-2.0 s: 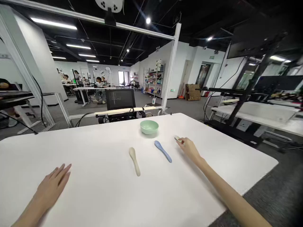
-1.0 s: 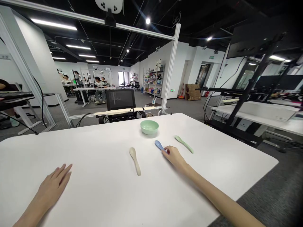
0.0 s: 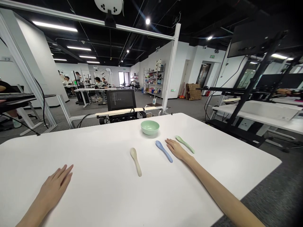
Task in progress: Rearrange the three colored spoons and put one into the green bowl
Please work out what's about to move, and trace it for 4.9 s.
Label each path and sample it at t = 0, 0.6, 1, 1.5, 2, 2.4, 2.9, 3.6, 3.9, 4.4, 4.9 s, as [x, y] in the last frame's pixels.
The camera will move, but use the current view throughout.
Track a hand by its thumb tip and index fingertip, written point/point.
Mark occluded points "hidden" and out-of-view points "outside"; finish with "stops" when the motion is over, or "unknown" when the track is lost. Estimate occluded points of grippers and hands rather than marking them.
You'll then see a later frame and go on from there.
beige spoon: [136, 162] [136, 162] [136, 162] [146, 142] [151, 129] [152, 130] [152, 130] [152, 130] [152, 129] [150, 129] [163, 142]
blue spoon: [164, 151] [164, 151] [164, 151] [164, 151] [164, 151] [164, 151] [164, 151] [164, 151] [164, 151] [161, 147] [143, 158]
left hand: [69, 176]/[70, 167] [69, 175]/[70, 167] [69, 175]/[70, 167] [69, 175]/[71, 167] [69, 175]/[71, 167] [69, 175]/[70, 167] [69, 175]/[70, 167] [71, 174]/[75, 164] [110, 159]/[115, 153] [174, 157]/[170, 148] [151, 168]/[150, 156]
right hand: [167, 144]/[164, 141] [168, 144]/[164, 142] [140, 155]/[142, 153] [144, 144]/[143, 145] [151, 128]/[151, 129] [156, 125]/[155, 125] [166, 146]/[164, 143] [163, 129]/[160, 128] [152, 126]/[152, 127] [148, 128]/[148, 127] [162, 140]/[160, 140]

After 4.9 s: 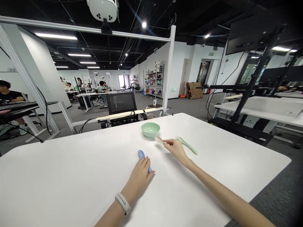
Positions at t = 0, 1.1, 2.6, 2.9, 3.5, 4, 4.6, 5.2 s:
beige spoon: [165, 144] [165, 154] stops
blue spoon: [145, 161] [142, 167] stops
left hand: [154, 171]/[152, 160] [149, 176]/[146, 162] [144, 174]/[143, 161] [106, 170]/[106, 158] unknown
right hand: [164, 143]/[161, 142] [163, 153]/[166, 161] [163, 151]/[164, 156] [167, 145]/[164, 144] [163, 150]/[162, 143] [163, 150]/[162, 144] [168, 145]/[165, 142] [168, 145]/[165, 142]

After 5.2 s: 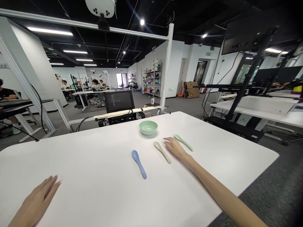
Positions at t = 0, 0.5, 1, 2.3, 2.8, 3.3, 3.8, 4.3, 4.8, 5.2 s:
beige spoon: [162, 151] [163, 146] [149, 128] [152, 130] [152, 130] [151, 129] [160, 136] [163, 151] stops
green spoon: [184, 142] [184, 142] [184, 142] [184, 142] [184, 142] [184, 142] [184, 142] [184, 142] [184, 142] [177, 141]
right hand: [166, 143]/[163, 140] [162, 144]/[165, 149] [149, 127]/[151, 126] [167, 145]/[164, 142] [166, 137]/[163, 134] [151, 129]/[153, 130] [160, 137]/[163, 143] [162, 151]/[167, 157] [169, 141]/[171, 139] [176, 142]/[175, 144]

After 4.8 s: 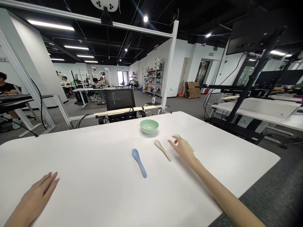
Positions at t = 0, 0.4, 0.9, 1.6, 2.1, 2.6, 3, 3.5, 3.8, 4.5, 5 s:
blue spoon: [139, 163] [139, 163] [136, 156] [170, 140] [183, 142] stops
green spoon: [186, 143] [180, 141] [134, 167] [139, 164] stops
right hand: [170, 141]/[172, 138] [177, 142]/[176, 143] [132, 164]/[134, 165] [169, 142]/[166, 139] [182, 143]/[179, 143] [184, 143]/[181, 141] [184, 143]/[181, 140] [184, 143]/[181, 140] [184, 143]/[182, 139] [180, 141]/[179, 137] [166, 143]/[162, 140]

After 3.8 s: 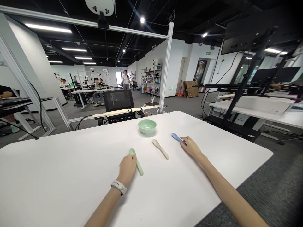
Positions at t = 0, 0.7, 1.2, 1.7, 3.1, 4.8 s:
left hand: [133, 155]/[135, 163] [91, 158]/[89, 167] [65, 176]/[65, 170] [66, 179]/[66, 172] stops
right hand: [181, 141]/[179, 138] [178, 140]/[176, 136] [164, 142]/[160, 140] [167, 140]/[164, 138] [179, 137]/[177, 140] [178, 138]/[177, 140]

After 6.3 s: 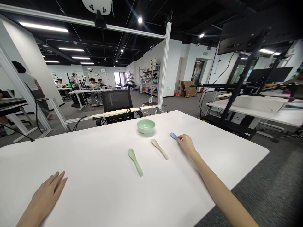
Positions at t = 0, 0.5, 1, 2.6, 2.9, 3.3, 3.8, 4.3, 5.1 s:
beige spoon: [160, 149] [160, 149] [160, 149] [160, 149] [161, 145] [152, 124] [149, 128] stops
right hand: [175, 137]/[176, 139] [177, 138]/[176, 139] [177, 138]/[179, 139] [161, 142]/[160, 142] [162, 144]/[159, 145] [152, 124]/[153, 126] [150, 125]/[150, 126] [166, 142]/[162, 140] [155, 125]/[153, 126]

